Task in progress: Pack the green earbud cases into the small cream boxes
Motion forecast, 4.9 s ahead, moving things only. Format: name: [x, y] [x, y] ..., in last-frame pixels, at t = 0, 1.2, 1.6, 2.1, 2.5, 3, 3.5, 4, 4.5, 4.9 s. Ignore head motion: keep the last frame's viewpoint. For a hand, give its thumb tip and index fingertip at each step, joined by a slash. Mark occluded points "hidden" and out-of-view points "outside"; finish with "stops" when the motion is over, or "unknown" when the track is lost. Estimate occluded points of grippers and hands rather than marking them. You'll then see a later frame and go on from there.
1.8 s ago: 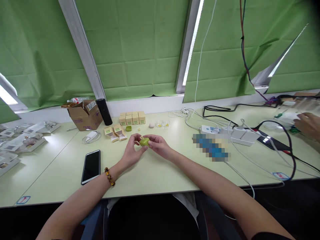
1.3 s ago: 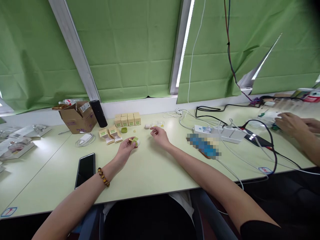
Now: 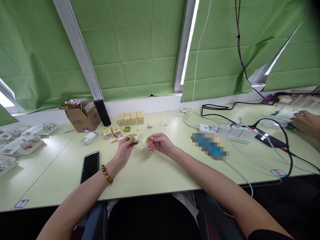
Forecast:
green earbud case: [134, 138] [134, 138] [134, 138] [132, 134] [135, 135] [139, 137] [142, 140] [143, 139] [142, 143] [143, 138]
clear plastic holder: [143, 141] [147, 133] [154, 136] [148, 135] [144, 140] stops
left hand: [134, 137]/[134, 138] [134, 137]/[134, 138] [134, 137]/[134, 137] [131, 136]/[130, 130] [134, 138]/[131, 130] [138, 141]/[135, 132] [139, 142]/[137, 131] [138, 139]/[137, 135] [138, 140]/[142, 141] [138, 139]/[141, 137]
right hand: [149, 139]/[148, 141] [153, 135]/[152, 136] [158, 133]/[159, 137] [150, 136]/[153, 129] [144, 144]/[147, 133] [141, 147]/[147, 134] [141, 146]/[147, 134] [142, 145]/[148, 135] [139, 151]/[145, 137] [144, 143]/[143, 135]

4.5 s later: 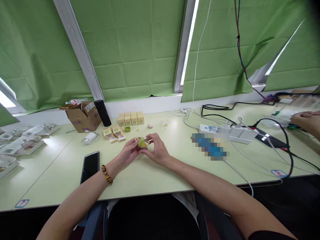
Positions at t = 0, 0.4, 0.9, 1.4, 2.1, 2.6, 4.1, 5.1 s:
green earbud case: [142, 143] [143, 139] [147, 138] [144, 141] [142, 140] [141, 139] [142, 146] [142, 146]
small cream box: [119, 133] [119, 133] [119, 133] [119, 133] [119, 133] [119, 133] [119, 133] [117, 127]
left hand: [138, 140]/[142, 141] [138, 140]/[141, 137] [144, 147]/[141, 136] [142, 147]/[142, 138] [141, 146]/[141, 135] [139, 145]/[139, 136] [131, 145]/[134, 135] [120, 132]/[116, 127]
right hand: [139, 151]/[145, 138] [144, 143]/[143, 135] [151, 136]/[147, 134] [148, 138]/[145, 138] [144, 145]/[142, 137] [145, 144]/[145, 135] [154, 146]/[147, 136] [153, 145]/[146, 136]

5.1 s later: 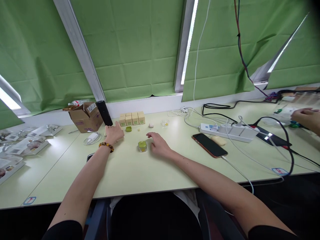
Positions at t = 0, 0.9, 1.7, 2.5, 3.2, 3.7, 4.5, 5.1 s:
small cream box: [118, 127] [140, 125] [141, 128] [150, 127] [147, 128] [137, 132] [145, 133] [142, 134]
left hand: [122, 132]/[117, 127] [140, 138]/[135, 131] [138, 136]/[129, 128] [142, 141]/[137, 131] [144, 141]/[140, 130] [141, 140]/[138, 132] [143, 142]/[143, 135] [140, 136]/[137, 130]
right hand: [154, 145]/[147, 136] [147, 146]/[140, 133] [144, 145]/[147, 130] [156, 131]/[150, 130] [149, 137]/[155, 127] [146, 144]/[150, 130] [148, 143]/[153, 128] [148, 142]/[145, 132]

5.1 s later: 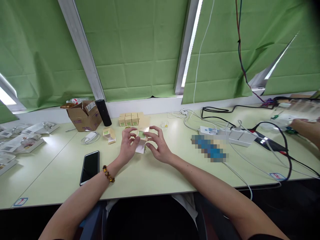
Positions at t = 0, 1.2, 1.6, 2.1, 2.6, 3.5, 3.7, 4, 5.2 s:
small cream box: [142, 135] [145, 134] [142, 133] [142, 133] [144, 132] [139, 130] [134, 130] [131, 134] [136, 140]
left hand: [139, 137]/[136, 131] [145, 145]/[142, 130] [141, 139]/[138, 132] [140, 139]/[137, 133] [142, 141]/[141, 133] [142, 142]/[133, 127] [136, 138]/[129, 126] [131, 138]/[129, 129] [135, 138]/[137, 135]
right hand: [148, 143]/[145, 133] [148, 138]/[147, 130] [147, 142]/[144, 133] [147, 144]/[144, 133] [148, 142]/[146, 133] [145, 149]/[138, 141] [145, 148]/[141, 136] [144, 151]/[143, 137] [147, 148]/[145, 143]

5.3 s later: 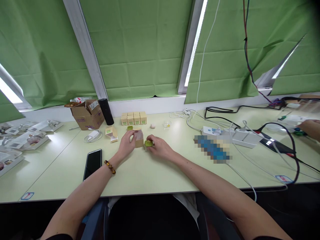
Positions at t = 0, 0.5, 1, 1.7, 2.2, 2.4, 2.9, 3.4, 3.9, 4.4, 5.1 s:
green earbud case: [149, 143] [157, 131] [150, 139] [146, 144] [144, 144] [144, 144] [144, 144] hidden hidden hidden hidden
clear plastic holder: [148, 147] [153, 132] [147, 142] hidden hidden hidden hidden hidden hidden hidden hidden
small cream box: [138, 139] [146, 143] [146, 147] stops
left hand: [135, 136]/[138, 134] [142, 143]/[144, 133] [141, 144]/[145, 134] [140, 145]/[145, 134] [140, 144]/[144, 133] [137, 140]/[141, 132] [140, 142]/[137, 133] [140, 142]/[138, 136] [139, 142]/[139, 142] [138, 142]/[141, 142] [138, 146]/[143, 146]
right hand: [149, 148]/[147, 142] [155, 135]/[158, 130] [150, 144]/[150, 139] [148, 142]/[149, 145] [149, 138]/[146, 139] [155, 133]/[153, 133] [152, 139]/[152, 138] [149, 143]/[145, 144] [150, 143]/[146, 145] [149, 143]/[147, 143] [150, 144]/[148, 147]

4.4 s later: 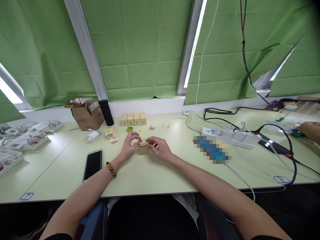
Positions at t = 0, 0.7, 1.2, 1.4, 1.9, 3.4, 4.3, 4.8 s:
small cream box: [143, 148] [144, 148] [144, 148] [143, 147] [143, 146] [145, 142] [152, 125] [153, 119]
right hand: [148, 144]/[146, 143] [150, 145]/[147, 147] [149, 144]/[147, 144] [149, 144]/[147, 145] [151, 147]/[149, 145] [150, 149]/[149, 135] [156, 130]/[153, 123] [155, 121]/[154, 114]

